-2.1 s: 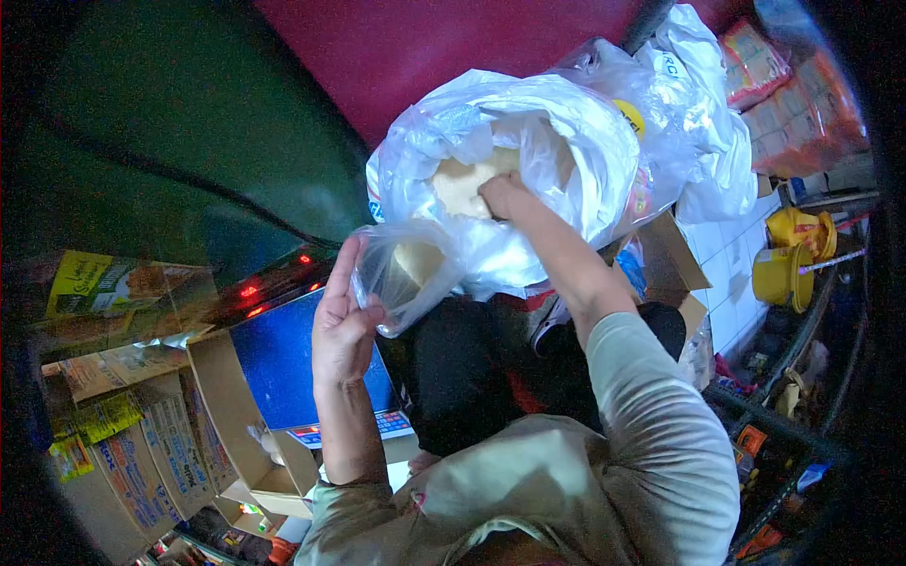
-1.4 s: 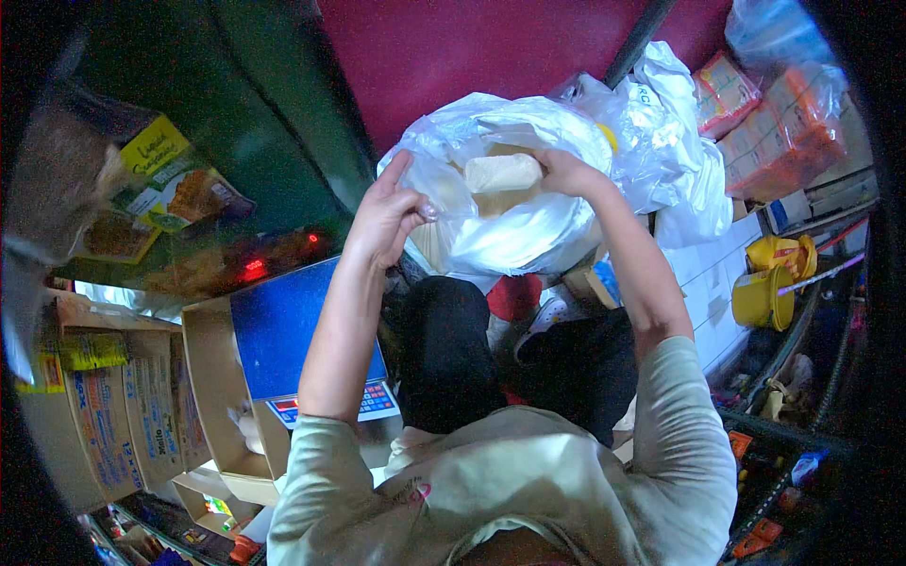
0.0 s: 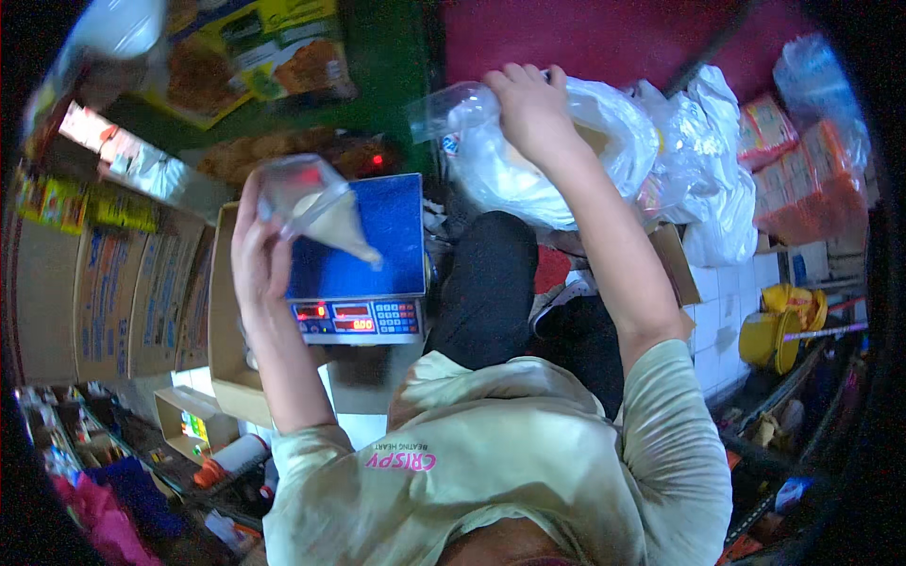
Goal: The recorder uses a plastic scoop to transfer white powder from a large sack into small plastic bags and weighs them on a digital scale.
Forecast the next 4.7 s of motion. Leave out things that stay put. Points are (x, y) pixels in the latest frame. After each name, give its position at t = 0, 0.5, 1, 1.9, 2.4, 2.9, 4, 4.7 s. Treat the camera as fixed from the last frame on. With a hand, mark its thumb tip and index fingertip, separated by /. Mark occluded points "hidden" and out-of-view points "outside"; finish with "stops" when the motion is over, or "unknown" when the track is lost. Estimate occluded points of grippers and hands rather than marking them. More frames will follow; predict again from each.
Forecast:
small clear plastic bag of powder: (317, 209) (328, 229) (329, 227) (332, 224) (331, 217) (338, 220) (318, 226) (329, 224)
clear plastic bottle scoop: (453, 112) (528, 122) (568, 130) (524, 158) (552, 139) (533, 123) (388, 143) (571, 144)
left hand: (279, 224)/(267, 174) (298, 258)/(271, 214) (290, 255)/(260, 220) (300, 249)/(275, 213) (303, 227)/(280, 183) (332, 219)/(308, 170) (286, 237)/(262, 190) (291, 244)/(264, 209)
right hand: (509, 103)/(494, 85) (577, 111)/(574, 110) (561, 148)/(563, 141) (549, 172)/(545, 159) (581, 166)/(573, 146) (570, 151)/(560, 130) (445, 124)/(425, 111) (582, 149)/(581, 148)

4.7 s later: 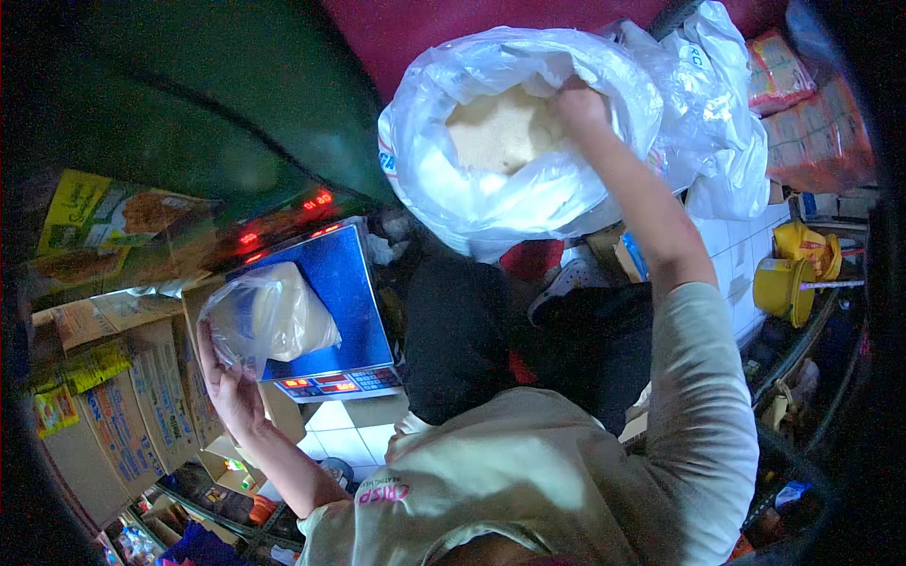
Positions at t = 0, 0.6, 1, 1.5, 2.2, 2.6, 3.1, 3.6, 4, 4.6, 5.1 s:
small clear plastic bag of powder: (273, 317) (274, 315) (272, 324) (280, 326) (282, 352) (267, 338) (272, 332) (273, 323) stops
clear plastic bottle scoop: (548, 113) (475, 158) (501, 136) (515, 125) (285, 271) (235, 296) (501, 137) (514, 131) (485, 142) (509, 141) (487, 145)
left hand: (241, 365)/(206, 320) (249, 363)/(213, 317) (254, 368)/(214, 317) (263, 338)/(226, 287) (266, 353)/(228, 292) (248, 355)/(214, 302) (260, 367)/(226, 314) (244, 366)/(210, 341) (247, 372)/(215, 349) (239, 343)/(226, 317) (254, 333)/(232, 299)
right hand: (562, 119)/(561, 117) (489, 170)/(484, 152) (535, 157)/(532, 136) (556, 158)/(547, 133) (317, 254)/(305, 233) (235, 278)/(226, 267) (522, 165)/(511, 128) (539, 129)/(539, 123) (487, 152)/(485, 142) (536, 168)/(541, 142) (535, 185)/(523, 145)

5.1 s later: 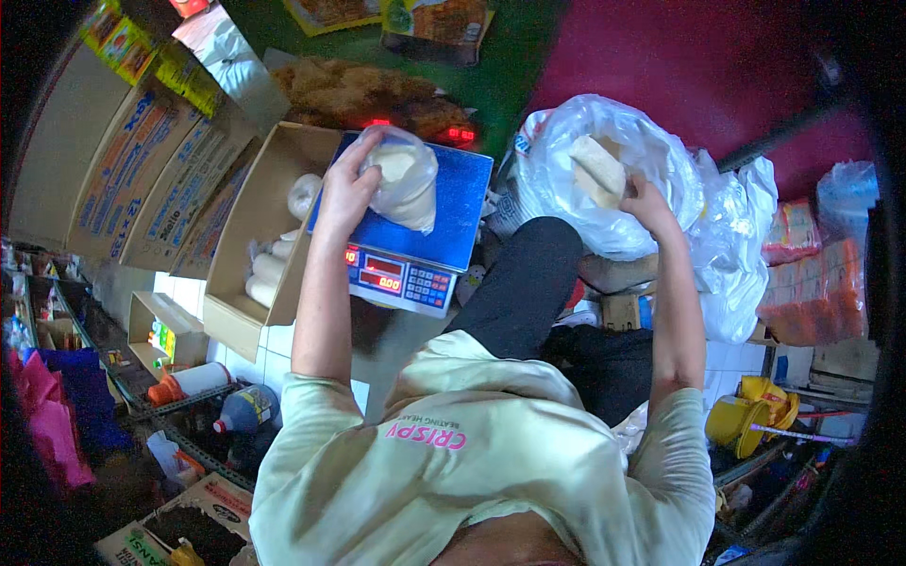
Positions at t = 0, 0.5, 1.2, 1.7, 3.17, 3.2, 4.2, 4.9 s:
clear plastic bottle scoop: (600, 166) (408, 152) (397, 132) (586, 159) (604, 166) (606, 164) (556, 122) (632, 276)
left hand: (374, 172)/(378, 136) (376, 180)/(374, 124) (373, 181)/(370, 124) (363, 179)/(366, 128) (376, 181)/(372, 134) (378, 181)/(373, 133) (365, 173)/(332, 119) (521, 191)/(506, 181)
right hand: (619, 203)/(619, 179) (451, 146)/(446, 132) (430, 118)/(415, 101) (599, 180)/(598, 152) (628, 199)/(625, 183) (626, 196)/(623, 178) (587, 151)/(590, 125) (612, 284)/(616, 272)

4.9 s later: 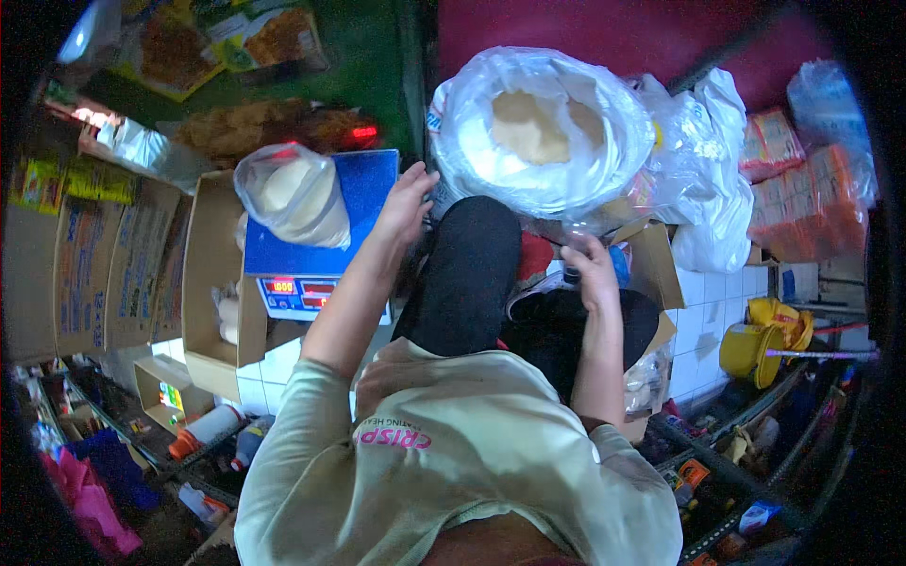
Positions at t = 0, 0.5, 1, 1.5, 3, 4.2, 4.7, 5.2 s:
clear plastic bottle scoop: (587, 233) (593, 153) (589, 197) (605, 197) (568, 138) (557, 100) (542, 93) (598, 95)
large white sack of powder: (541, 134) (552, 120) (545, 126) (542, 140) (538, 142) (549, 130) (530, 135) (524, 135)
left hand: (436, 174)/(425, 165) (487, 90)/(482, 79) (454, 126)/(445, 113) (440, 147)/(434, 159) (503, 117)/(514, 108) (478, 47)/(482, 53) (464, 53)/(465, 54) (487, 98)/(488, 68)
right hand: (564, 248)/(570, 231) (579, 164)/(580, 155) (571, 194)/(574, 183) (596, 194)/(607, 183) (568, 180)/(577, 160) (581, 129)/(588, 108) (569, 114)/(568, 96) (583, 107)/(571, 102)

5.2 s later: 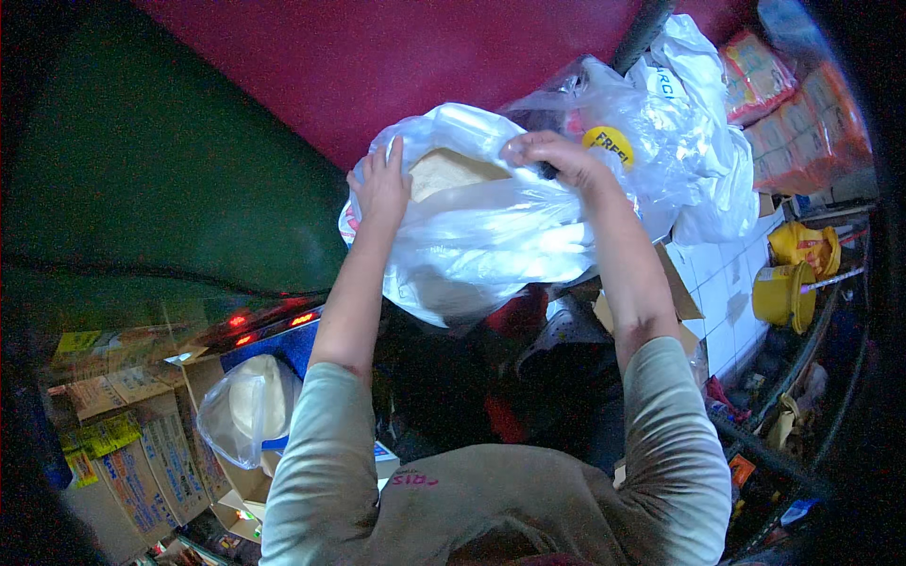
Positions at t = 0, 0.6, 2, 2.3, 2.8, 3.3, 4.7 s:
clear plastic bottle scoop: (535, 127) (481, 172) (571, 253) (573, 238) (562, 276) (524, 231) (487, 236)
large white sack of powder: (464, 212) (479, 209) (468, 219) (471, 215) (463, 217) (455, 217) (452, 236)
left hand: (408, 179)/(394, 142) (386, 157)/(395, 161) (438, 239)/(418, 266) (402, 251)/(409, 254) (381, 259)/(391, 241) (392, 269)/(397, 247) (406, 349)/(386, 312)
right hand: (521, 155)/(505, 147) (527, 210)/(526, 169) (543, 266)/(546, 259) (556, 256)/(553, 246) (535, 300)/(540, 289) (531, 237)/(516, 221) (502, 231)/(507, 219)

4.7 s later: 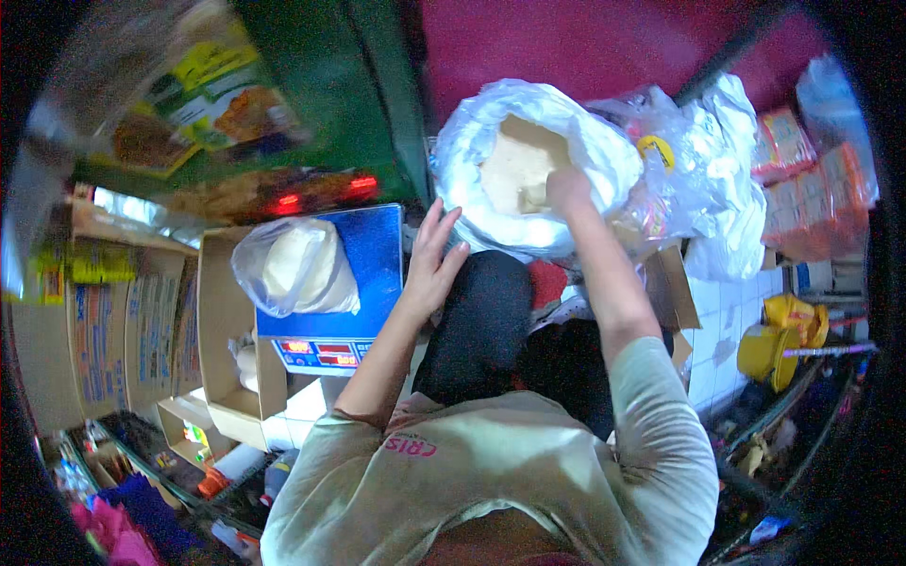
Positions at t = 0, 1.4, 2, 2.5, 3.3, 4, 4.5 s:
small clear plastic bag of powder: (296, 267) (294, 280) (276, 275) (286, 287) (281, 288) (251, 312) (276, 302)
clear plastic bottle scoop: (535, 197) (513, 217) stops
left hand: (467, 248)/(457, 211) (279, 226)/(246, 209) (226, 238)/(235, 226) (215, 258)/(227, 248) (211, 255)/(220, 246) (171, 292)/(178, 284) (212, 297)/(217, 288)
right hand: (551, 193)/(555, 186) (340, 283)/(314, 248) (323, 239)/(341, 228) (334, 248)/(336, 236) (294, 219)/(301, 216) (235, 227)/(238, 220) (284, 233)/(283, 223)

